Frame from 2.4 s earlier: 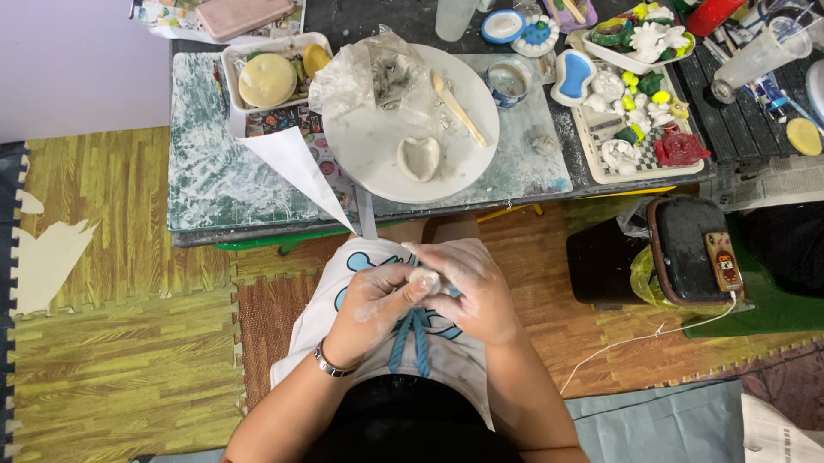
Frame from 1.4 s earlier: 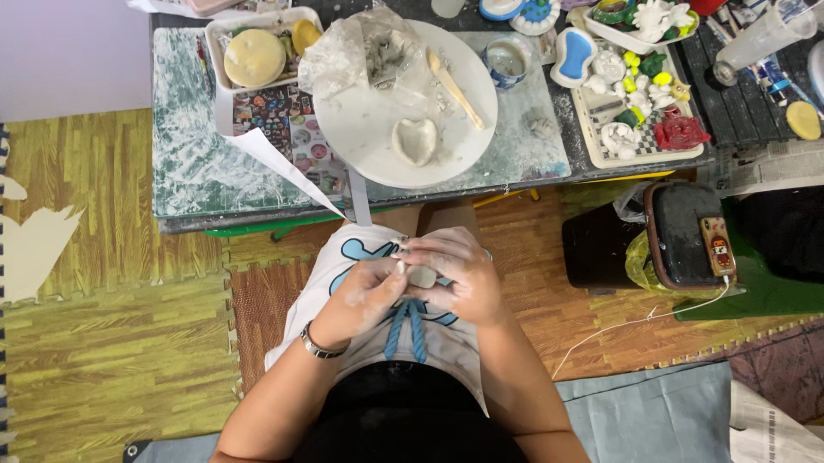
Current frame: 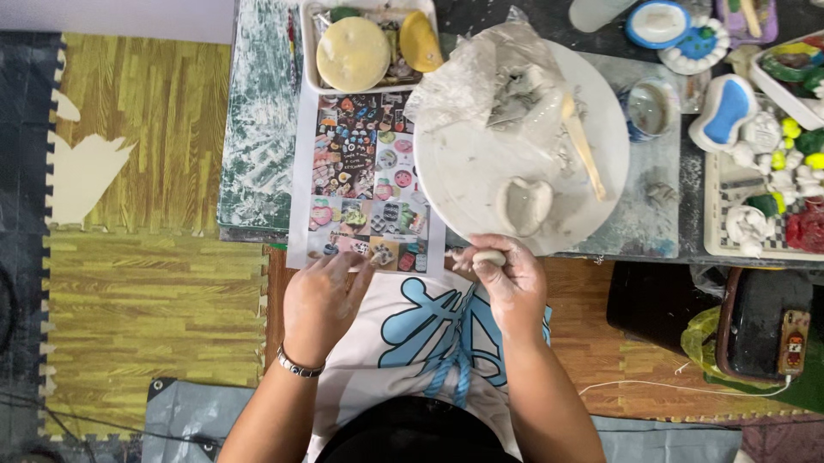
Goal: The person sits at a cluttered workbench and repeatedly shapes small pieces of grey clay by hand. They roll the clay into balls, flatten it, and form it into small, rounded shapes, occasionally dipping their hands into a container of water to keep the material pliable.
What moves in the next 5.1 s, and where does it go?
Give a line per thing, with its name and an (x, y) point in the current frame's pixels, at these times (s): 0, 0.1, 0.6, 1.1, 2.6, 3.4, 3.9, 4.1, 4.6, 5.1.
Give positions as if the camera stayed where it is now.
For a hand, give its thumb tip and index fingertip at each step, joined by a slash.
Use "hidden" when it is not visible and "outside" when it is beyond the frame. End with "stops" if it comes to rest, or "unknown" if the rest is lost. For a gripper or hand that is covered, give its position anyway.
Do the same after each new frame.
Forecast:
small lump of grey clay: (488, 258) (481, 244) (485, 238) hidden (481, 170) (480, 175) (465, 170) (468, 177) (472, 180) (491, 198)
heart-shaped clay dish: (525, 205) (525, 205) (525, 205) (528, 190) (667, 117) outside stops
round white turntable: (521, 148) (521, 148) (521, 148) (521, 148) (521, 148) (521, 148) (521, 148) (523, 146) (549, 128) (549, 128)
left hand: (371, 267)/(359, 265) (384, 262)/(369, 269) (416, 216)/(425, 232) (484, 193)/(501, 209) (481, 152)/(493, 170) (482, 158)/(493, 174) (487, 162)/(487, 181) (492, 174)/(485, 195) (499, 176)/(490, 199) (478, 183)/(500, 194)
right hand: (478, 263)/(478, 241) (469, 244)/(468, 233) (471, 235)/(469, 228) (486, 231)/(552, 153) (595, 150)/(712, 101) (521, 186)/(546, 136) (568, 188)/(586, 175) (578, 196)/(610, 187) (560, 183)/(578, 182) (481, 210)/(495, 160)

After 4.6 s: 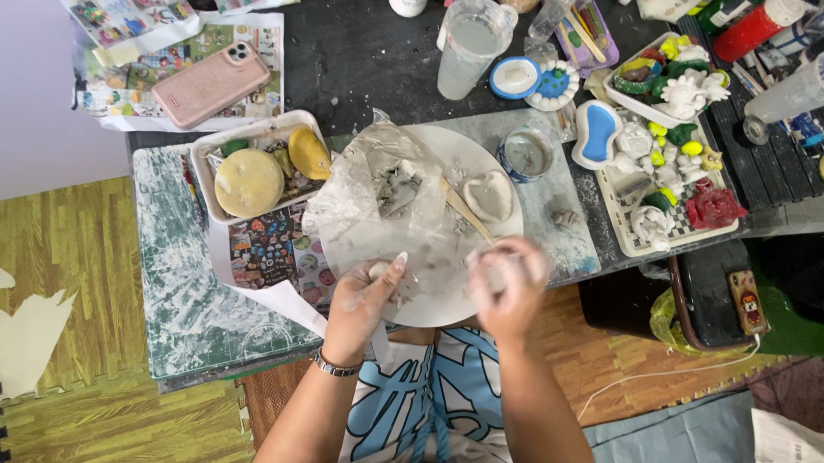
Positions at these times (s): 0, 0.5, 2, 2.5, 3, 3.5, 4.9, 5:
small lump of grey clay: (380, 271) (403, 281) (405, 282) (404, 283) (414, 289) (417, 288) hidden hidden
left hand: (401, 263)/(402, 282) (389, 268)/(415, 267) (390, 283)/(413, 274) (384, 284)/(415, 259) (391, 286)/(421, 284) (400, 291)/(420, 280) (398, 295)/(395, 287) (392, 286)/(394, 273)
right hand: (457, 255)/(473, 250) (393, 300)/(392, 254) (404, 302)/(400, 250) (394, 301)/(401, 250) (407, 309)/(410, 271) (426, 292)/(408, 267) (496, 248)/(511, 230) (485, 255)/(507, 237)

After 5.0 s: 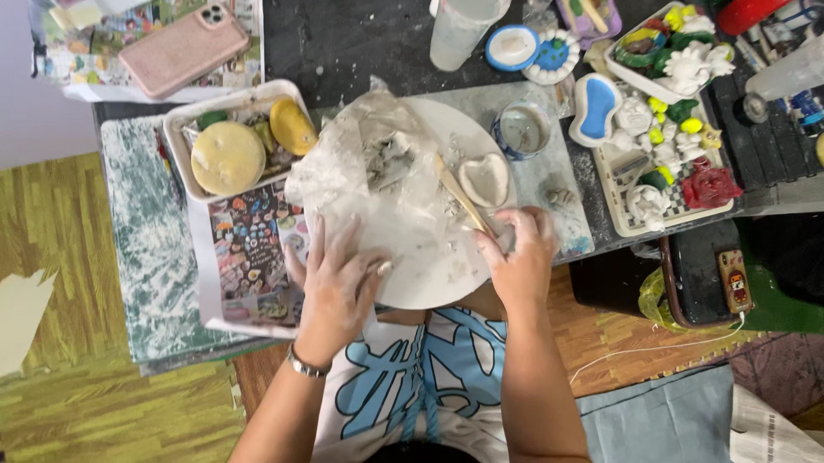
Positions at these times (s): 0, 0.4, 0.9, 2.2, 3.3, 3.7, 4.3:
left hand: (380, 270)/(382, 257) (385, 275)/(374, 231) (450, 248)/(468, 190) (406, 202)/(406, 149) (401, 205)/(358, 142) (391, 191)/(342, 134) (371, 262)/(357, 222)
right hand: (478, 238)/(501, 219) (468, 235)/(491, 225) (472, 240)/(491, 225) (471, 241)/(493, 215) (468, 246)/(489, 218) (466, 242)/(491, 212) (450, 278)/(463, 258)

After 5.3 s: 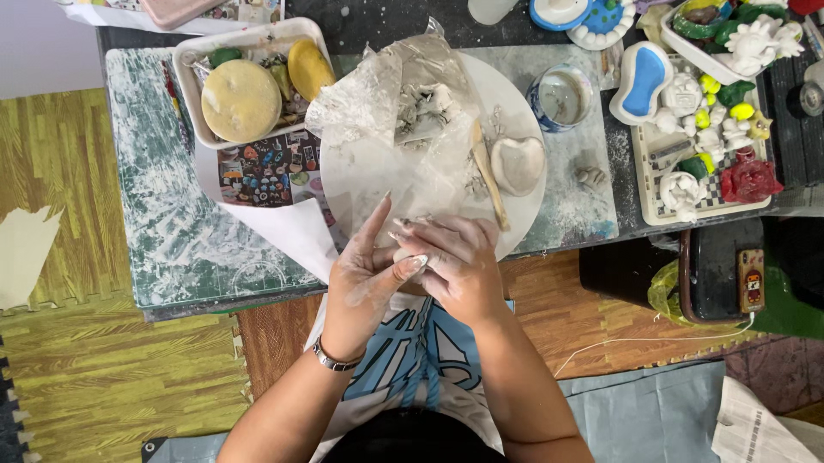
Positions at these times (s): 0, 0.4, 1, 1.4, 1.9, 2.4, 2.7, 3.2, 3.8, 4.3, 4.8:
small lump of grey clay: (404, 257) (402, 262) (430, 244) (416, 213) (398, 221) (402, 227) (406, 229) hidden hidden hidden (419, 271)
round white turntable: (434, 161) (434, 161) (434, 161) (434, 161) (434, 161) (434, 161) (434, 161) (434, 161) (436, 175) (437, 177) (436, 182)
left hand: (416, 262)/(387, 204) (413, 266)/(402, 213) (386, 311)/(341, 228) (225, 274)/(258, 263) (180, 260)/(214, 239) (170, 258)/(207, 233) (268, 269)/(286, 271) (354, 298)/(361, 297) (365, 257)/(377, 262) stops
right hand: (414, 266)/(403, 234) (404, 285)/(402, 243) (416, 246)/(431, 224) (397, 225)/(411, 195) (396, 221)/(400, 211) (403, 226)/(404, 218) (407, 231)/(415, 207) (390, 256)/(387, 218) (341, 199)/(331, 146) (347, 187)/(336, 143) (420, 206)/(412, 193)

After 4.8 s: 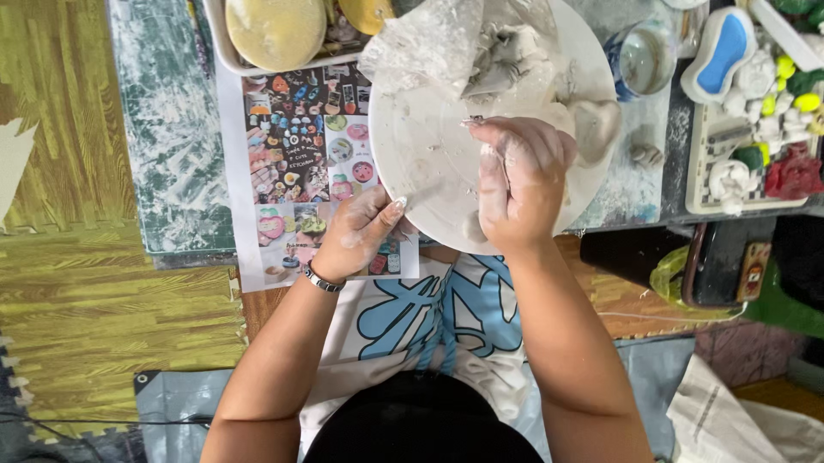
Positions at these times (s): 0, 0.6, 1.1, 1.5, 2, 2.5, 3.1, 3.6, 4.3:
small lump of grey clay: (475, 229) (467, 223) (464, 224) (456, 220) (457, 224) (490, 213) (454, 205) (482, 182) hidden
round white turntable: (493, 126) (494, 126) (492, 123) (488, 123) (489, 121) (490, 122) (507, 99) stops
left hand: (400, 203)/(407, 209) (398, 203)/(409, 200) (396, 204)/(407, 203) (391, 202)/(402, 198) (394, 200)/(402, 197) (392, 199)/(403, 203) (446, 209)/(442, 190) (463, 173)/(471, 183) (435, 148)/(452, 169)
right hand: (486, 154)/(476, 137) (451, 234)/(467, 197) (441, 249)/(473, 188) (435, 235)/(462, 185) (451, 241)/(457, 189) (468, 230)/(492, 185) (437, 240)/(449, 189) (476, 191)/(488, 155) (530, 130)/(537, 110)

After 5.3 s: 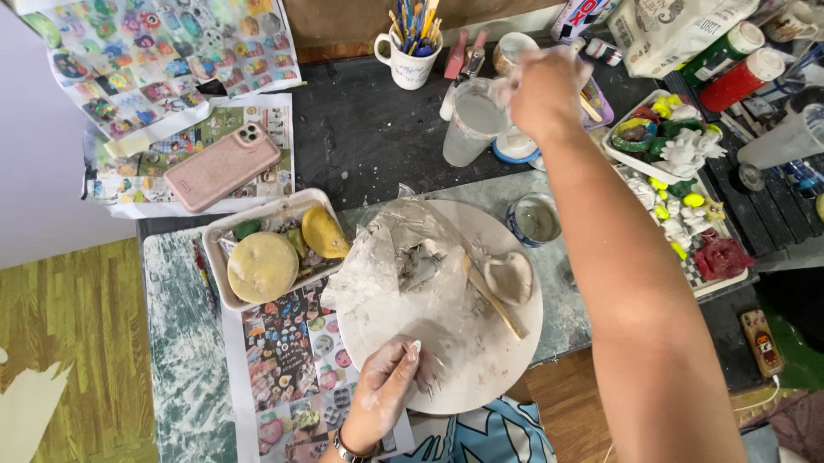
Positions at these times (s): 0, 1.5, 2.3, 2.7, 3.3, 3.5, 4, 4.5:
left hand: (415, 347)/(428, 366) (323, 342)/(352, 306) (357, 354)/(373, 298) (357, 373)/(405, 310) (358, 411)/(409, 324) (327, 409)/(374, 318) (334, 449)/(336, 419) (368, 435)/(376, 419)
right hand: (501, 93)/(518, 85) (433, 296)/(427, 274) outside/(353, 369) (353, 366)/(402, 322) (421, 443)/(448, 352) (448, 386)/(428, 333) (421, 373)/(416, 309) (377, 396)/(381, 329)

